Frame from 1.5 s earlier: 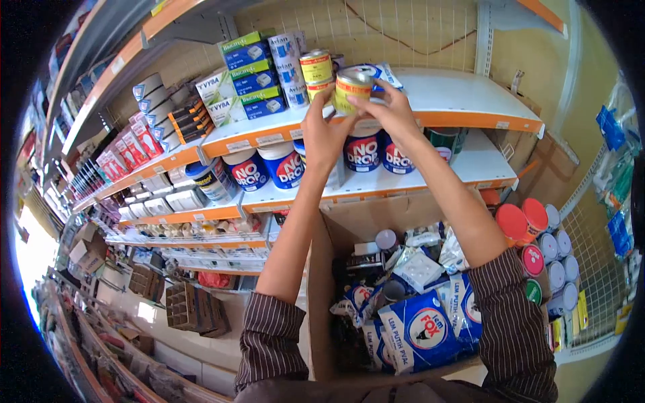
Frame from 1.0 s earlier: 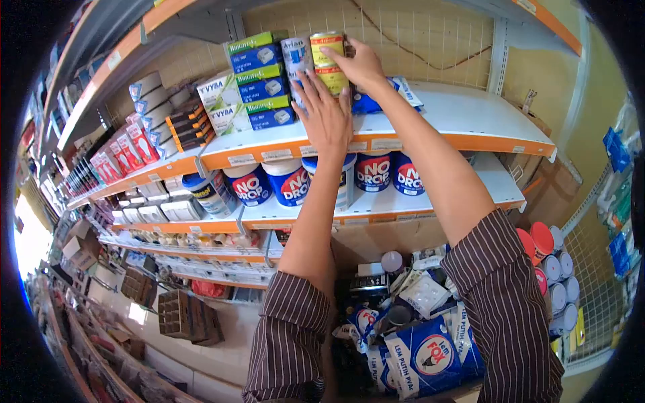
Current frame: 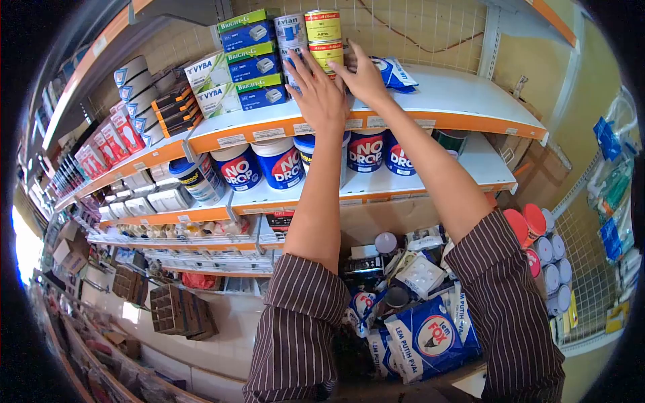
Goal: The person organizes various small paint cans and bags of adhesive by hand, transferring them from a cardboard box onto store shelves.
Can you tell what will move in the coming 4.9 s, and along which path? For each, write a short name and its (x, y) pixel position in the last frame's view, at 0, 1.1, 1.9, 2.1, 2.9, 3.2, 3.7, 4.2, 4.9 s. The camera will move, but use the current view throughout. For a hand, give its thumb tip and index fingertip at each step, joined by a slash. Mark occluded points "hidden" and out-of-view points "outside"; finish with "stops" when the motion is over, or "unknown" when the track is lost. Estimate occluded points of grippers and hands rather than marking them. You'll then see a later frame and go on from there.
blue can with yellow lettering: (395, 298) (395, 298) (400, 291) (394, 296) (391, 239) (379, 231) (363, 228) (362, 230) (354, 229)
blue and white Fox glue bag: (362, 306) (362, 306) (362, 306) (362, 306) (362, 306) (362, 306) (362, 306) (359, 307) (384, 276)
white plastic packet: (421, 274) (421, 274) (415, 271) (416, 268) (437, 257) (433, 253) (432, 250) (424, 266) (424, 266)
left hand: (337, 72)/(303, 50) (363, 203)/(365, 187) (410, 301)/(387, 270) (404, 292)/(383, 276) (386, 238)/(386, 238) (377, 227)/(381, 228) (366, 215)/(366, 221) (366, 216)/(366, 221) (361, 214)/(362, 218)
right hand: (329, 64)/(351, 42) (423, 221)/(421, 203) (415, 297)/(410, 273) (419, 289)/(414, 267) (439, 256)/(433, 242) (428, 263)/(422, 255) (431, 254)/(422, 247) (380, 314)/(359, 303) (397, 265)/(386, 258)

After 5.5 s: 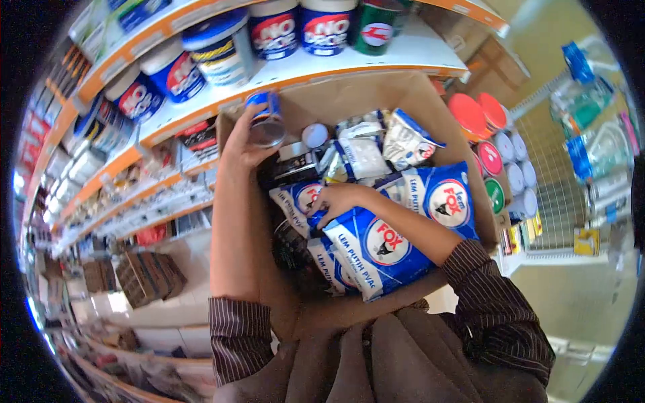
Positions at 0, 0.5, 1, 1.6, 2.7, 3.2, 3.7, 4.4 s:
blue can with yellow lettering: (265, 119) (290, 113) (318, 109) (322, 74) outside stops
left hand: (263, 104)/(271, 111) (288, 109)/(291, 110) (327, 107)/(301, 100) (313, 88)/(293, 60) outside outside outside outside
right hand: (323, 228)/(310, 217) (315, 139)/(318, 134) (313, 147)/(322, 115) (323, 99)/(325, 66) outside (168, 6)/outside (174, 4)/outside outside

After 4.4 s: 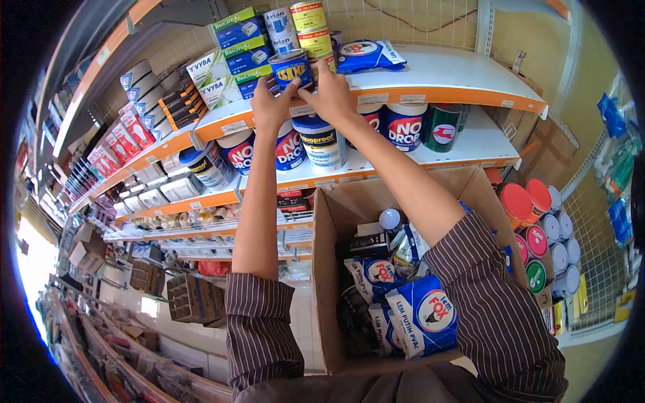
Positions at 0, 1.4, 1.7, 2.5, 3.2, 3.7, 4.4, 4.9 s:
blue and white Fox glue bag: (375, 274) (375, 274) (375, 274) (375, 274) (375, 274) (371, 271) (388, 229) (426, 124)
left hand: (298, 81)/(272, 77) (294, 82)/(276, 74) (294, 81)/(277, 73) (295, 82)/(277, 73) (378, 236)/(371, 233) (358, 261)/(345, 254) (353, 210)/(359, 209) (405, 133)/(359, 86)
right hand: (299, 91)/(316, 69) (323, 78)/(331, 64) (333, 67)/(333, 68) (305, 79)/(314, 76) (401, 243)/(400, 239) (379, 280)/(394, 271) (390, 221)/(393, 218) (442, 96)/(425, 108)

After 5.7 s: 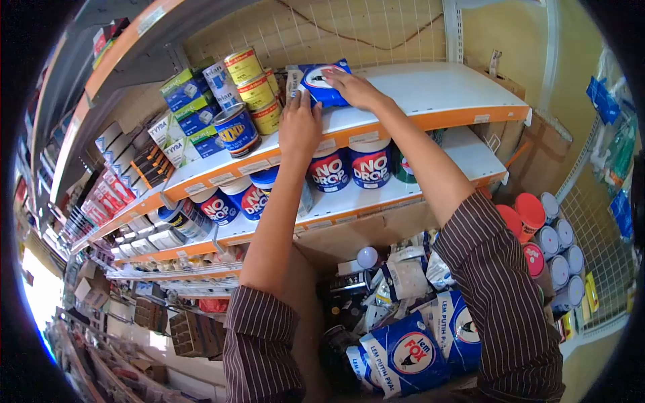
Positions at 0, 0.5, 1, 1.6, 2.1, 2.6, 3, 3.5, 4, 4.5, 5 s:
blue and white Fox glue bag: (405, 356) (405, 356) (405, 356) (405, 356) (406, 357) (388, 320) (389, 289) (392, 259) (322, 81) (316, 79) (310, 83)
left hand: (318, 105)/(305, 91) (307, 106)/(306, 96) (313, 105)/(306, 96) (337, 177)/(341, 160) (382, 344)/(381, 331) (374, 284)/(375, 281) (371, 280)/(378, 278) (385, 295)/(361, 237) (300, 97)/(291, 69) (315, 104)/(304, 81) (310, 115)/(300, 94)
right hand: (327, 81)/(323, 72) (326, 85)/(330, 80) (331, 103)/(330, 84) (384, 191)/(379, 180) (413, 344)/(410, 316) (405, 305)/(392, 299) (405, 293)/(400, 272) (416, 266)/(419, 216) (334, 84)/(340, 52) (338, 82)/(323, 68) (330, 105)/(324, 77)

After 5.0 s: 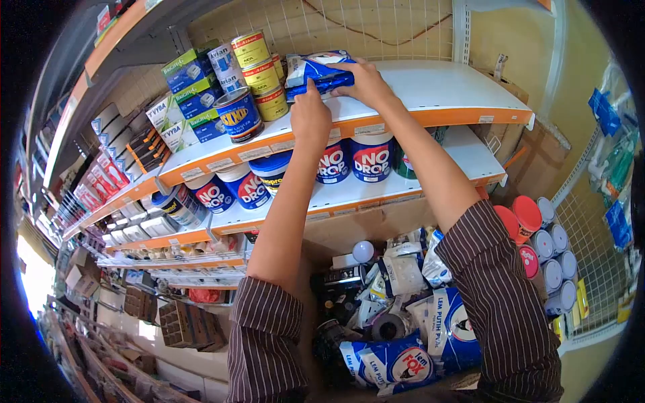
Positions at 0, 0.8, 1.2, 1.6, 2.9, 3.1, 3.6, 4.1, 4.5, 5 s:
blue and white Fox glue bag: (457, 324) (457, 324) (457, 324) (457, 324) (464, 328) (464, 329) (475, 242) (367, 168) (360, 81) (321, 58)
left hand: (315, 104)/(307, 82) (313, 96)/(304, 84) (319, 99)/(313, 98) (319, 94)/(312, 97) (433, 331)/(431, 317) (436, 339)/(439, 326) (433, 255)/(412, 206) (344, 169)/(318, 123) (330, 91)/(312, 48) (319, 94)/(317, 71)
right hand: (336, 95)/(332, 66) (334, 88)/(338, 57) (336, 82)/(332, 57) (333, 85)/(333, 59) (460, 317)/(462, 286) (462, 315)/(464, 297) (466, 189)/(471, 158) (406, 156)/(392, 135) (387, 96)/(380, 55) (341, 76)/(343, 58)

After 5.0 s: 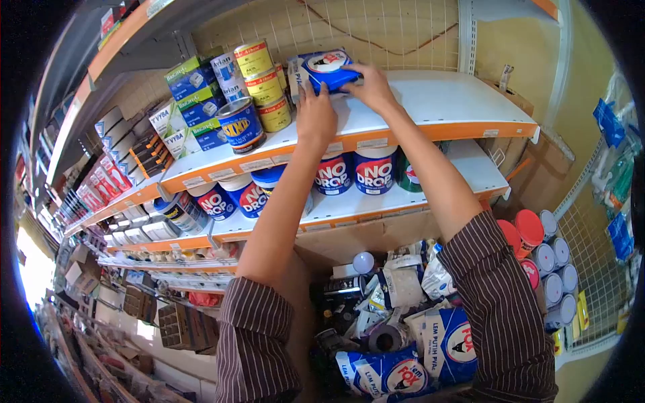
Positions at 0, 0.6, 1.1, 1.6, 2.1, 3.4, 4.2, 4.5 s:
blue and white Fox glue bag: (453, 343) (453, 343) (453, 343) (453, 343) (453, 343) (453, 343) (459, 348) (456, 296)
left hand: (322, 106)/(321, 82) (316, 97)/(315, 87) (321, 77)/(313, 77) (326, 73)/(317, 59) (322, 81)/(316, 51) (362, 139)/(369, 117) (425, 352)/(426, 336) (434, 311)/(430, 298)
right hand: (345, 87)/(347, 69) (341, 68)/(346, 61) (340, 72)/(341, 70) (338, 82)/(332, 63) (342, 80)/(343, 64) (405, 118)/(396, 107) (465, 339)/(469, 320) (483, 297)/(487, 271)

